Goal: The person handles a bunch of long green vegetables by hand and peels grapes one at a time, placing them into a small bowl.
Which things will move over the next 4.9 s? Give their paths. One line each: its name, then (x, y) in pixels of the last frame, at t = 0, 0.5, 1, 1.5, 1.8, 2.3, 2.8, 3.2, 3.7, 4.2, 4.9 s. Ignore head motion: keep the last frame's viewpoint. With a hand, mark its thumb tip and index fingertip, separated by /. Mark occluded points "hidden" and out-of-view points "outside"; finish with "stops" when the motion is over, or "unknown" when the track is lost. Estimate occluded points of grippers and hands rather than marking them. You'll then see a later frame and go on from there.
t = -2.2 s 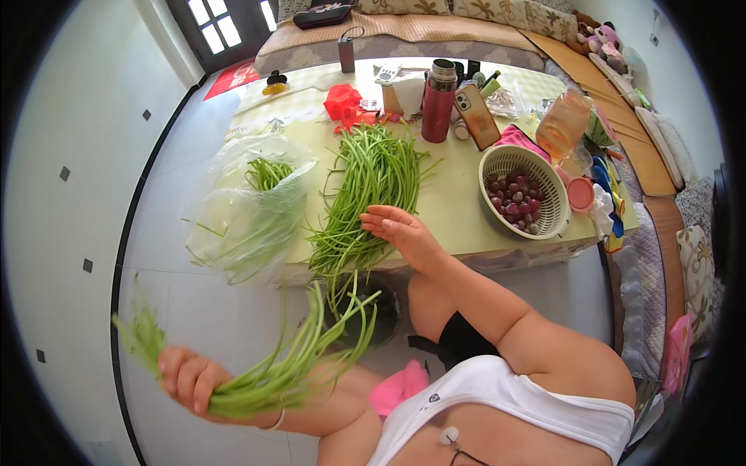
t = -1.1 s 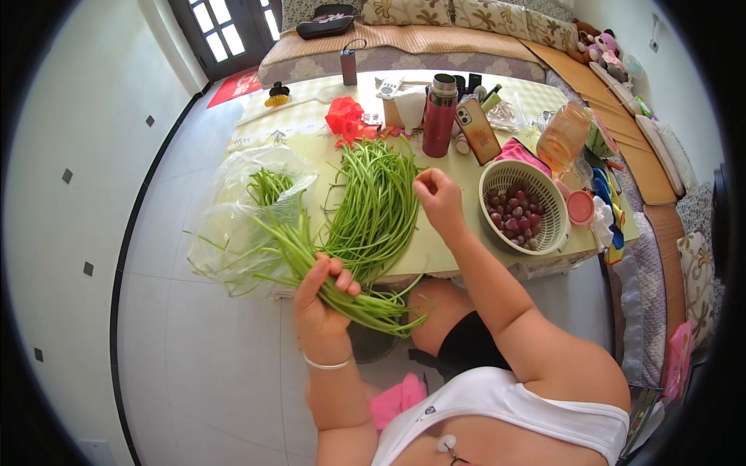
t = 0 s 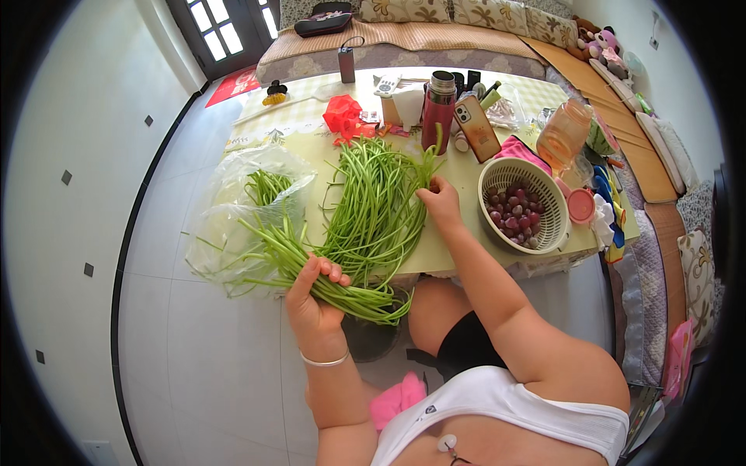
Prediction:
bunch of long green stems: (321, 285) (328, 281) (339, 250) (327, 248) (301, 258) (261, 318) (236, 381) (231, 365) (222, 366) (225, 341) (274, 290)
left hand: (309, 260)/(312, 258) (320, 256)/(320, 253) (362, 250)/(351, 239) (353, 249)/(331, 230) (325, 250)/(315, 244) (218, 310)/(214, 298) (172, 385)/(169, 374) (171, 364)/(169, 356) (173, 363)/(169, 352) (209, 325)/(205, 303) (301, 293)/(292, 276)
right hand: (419, 191)/(424, 187) (419, 190)/(417, 183) (366, 222)/(358, 211) (335, 251)/(326, 217) (348, 264)/(340, 221) (370, 269)/(358, 246) (388, 262)/(375, 246) (365, 330)/(364, 329) (382, 334)/(383, 332) (363, 326)/(360, 321) (420, 197)/(419, 198)

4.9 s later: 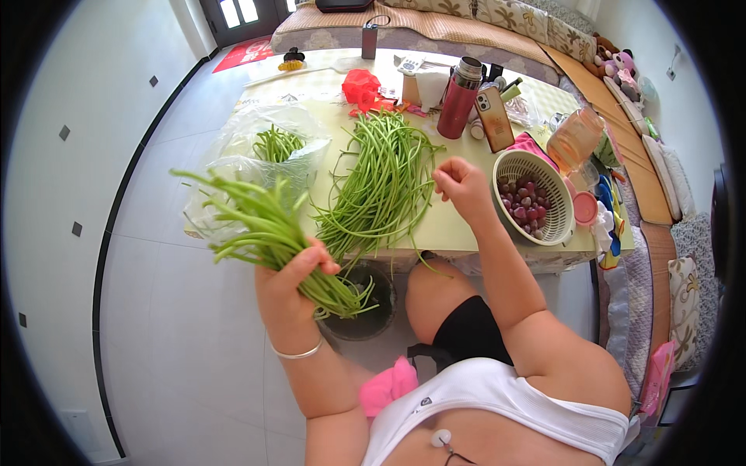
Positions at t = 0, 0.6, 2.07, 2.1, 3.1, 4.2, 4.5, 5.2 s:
bunch of long green stems: (283, 247) (272, 252) (294, 234) (294, 232) (262, 247) (254, 243) (251, 246) (263, 239)
left hand: (313, 252)/(304, 234) (283, 247)/(278, 229) (310, 234)/(304, 221) (313, 233)/(306, 221) (271, 238)/(266, 229) (271, 239)/(266, 227) (264, 242)/(260, 230) (281, 234)/(278, 218)
right hand: (435, 174)/(433, 175) (411, 181)/(431, 178) (417, 135)/(411, 128) (418, 135)/(412, 128) (401, 126)/(407, 137) (408, 104)/(425, 110) (373, 153)/(403, 150) (416, 89)/(408, 94)

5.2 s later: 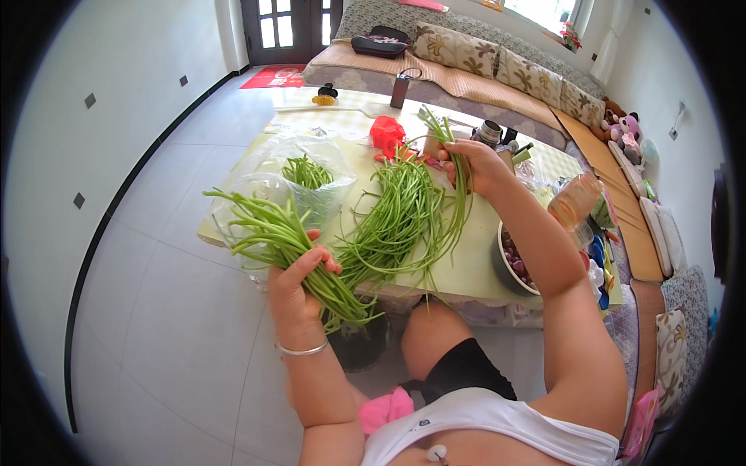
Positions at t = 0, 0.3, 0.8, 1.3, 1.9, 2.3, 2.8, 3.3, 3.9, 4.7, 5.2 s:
bunch of long green stems: (297, 253) (340, 252) (342, 246) (345, 238) (368, 236) (434, 195) (398, 201) (375, 208) (373, 198) (362, 151) (346, 174)
clear plastic bag: (291, 186) (291, 186) (291, 186) (291, 186) (291, 186) (291, 186) (283, 204) (284, 207) (280, 212) (267, 209) (275, 218)
left hand: (317, 251)/(314, 237) (344, 242)/(346, 229) (345, 243)/(337, 224) (358, 243)/(350, 220) (385, 248)/(376, 222) (318, 231)/(266, 201) (311, 227)/(266, 220) (280, 234)/(262, 219) (330, 257)/(305, 215) (266, 244)/(246, 218) (301, 253)/(277, 212)
right hand: (447, 144)/(439, 147) (407, 197)/(407, 197) (381, 265)/(379, 256) (366, 254)/(369, 230) (369, 257)/(367, 229) (418, 186)/(411, 176) (370, 192)/(377, 203) (363, 222)/(366, 207) (339, 202)/(344, 189) (336, 173)/(338, 170) (306, 164)/(315, 165)

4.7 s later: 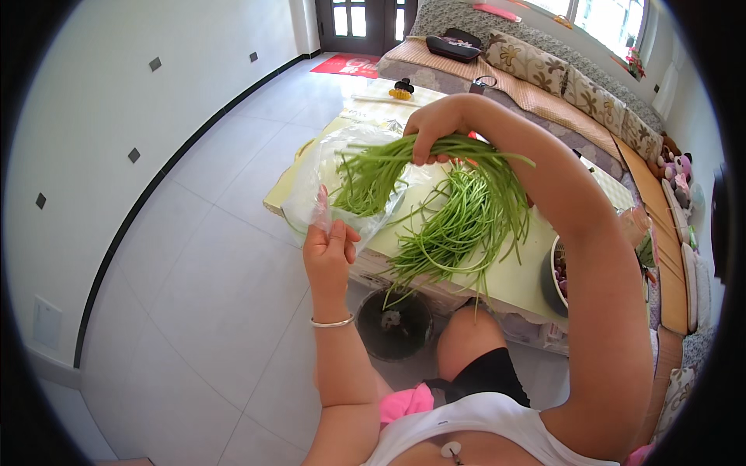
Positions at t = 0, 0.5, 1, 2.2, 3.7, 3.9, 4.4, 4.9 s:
bunch of long green stems: (441, 149) (419, 168) (394, 177) (351, 199) (343, 193) stops
left hand: (341, 220)/(324, 193) (380, 233)/(361, 191) (343, 228)/(314, 189) (346, 232)/(333, 198) (311, 227)/(312, 218) (301, 227)/(297, 217) (411, 237)/(412, 234) (462, 278)/(462, 271)
right hand: (417, 165)/(419, 162) (385, 152)/(392, 155) (410, 178)/(407, 169) (351, 136)/(350, 138) (381, 225)/(379, 214) (371, 209)/(373, 199) (506, 221)/(511, 225) (520, 214)/(516, 218)

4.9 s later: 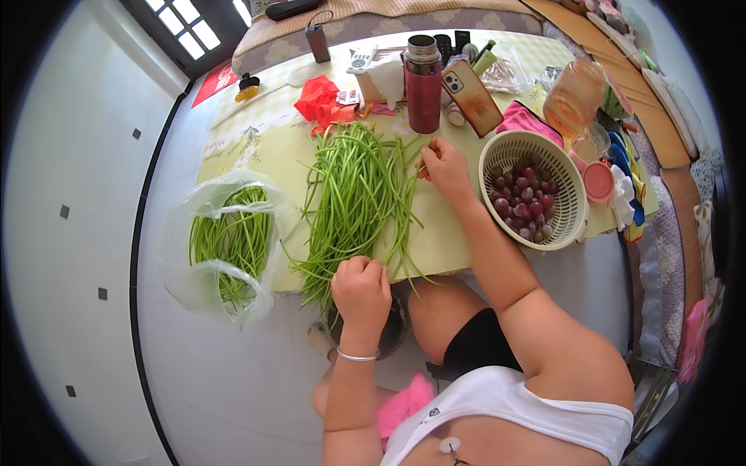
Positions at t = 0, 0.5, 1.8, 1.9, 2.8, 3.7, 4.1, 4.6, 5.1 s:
grape: hidden hidden hidden hidden hidden (536, 203) (466, 229) (309, 307) (319, 303)
left hand: (383, 270)/(378, 264) (410, 249)/(403, 241) (417, 256)/(409, 247) (413, 256)/(406, 252) (378, 250)/(375, 243) (372, 278)/(371, 273) (394, 296)/(384, 274) (316, 322)/(294, 295) (322, 310)/(311, 295)
right hand: (423, 149)/(423, 154) (412, 155)/(421, 158) (417, 160)/(428, 155) (413, 163)/(426, 157) (424, 205)/(419, 191) (543, 207)/(538, 196) (479, 241)/(465, 213) (321, 312)/(306, 291) (330, 296)/(327, 291)

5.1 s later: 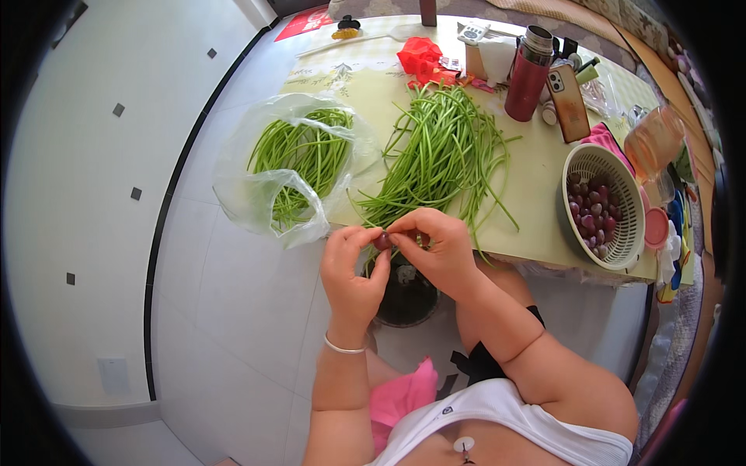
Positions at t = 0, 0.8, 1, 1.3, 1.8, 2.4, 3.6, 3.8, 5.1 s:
left hand: (380, 251)/(378, 230) (389, 251)/(390, 230) (389, 251)/(387, 228) (389, 247)/(388, 225) (392, 251)/(394, 230) (384, 241)/(379, 236) (384, 241)/(363, 235) (385, 243)/(368, 238) (362, 246)/(358, 231)
right hand: (397, 237)/(396, 232) (404, 236)/(406, 229) (406, 237)/(406, 231) (404, 237)/(406, 234) (408, 235)/(412, 230) (398, 239)/(399, 237) (392, 240)/(393, 240) (391, 236)/(391, 237) (398, 243)/(388, 211)

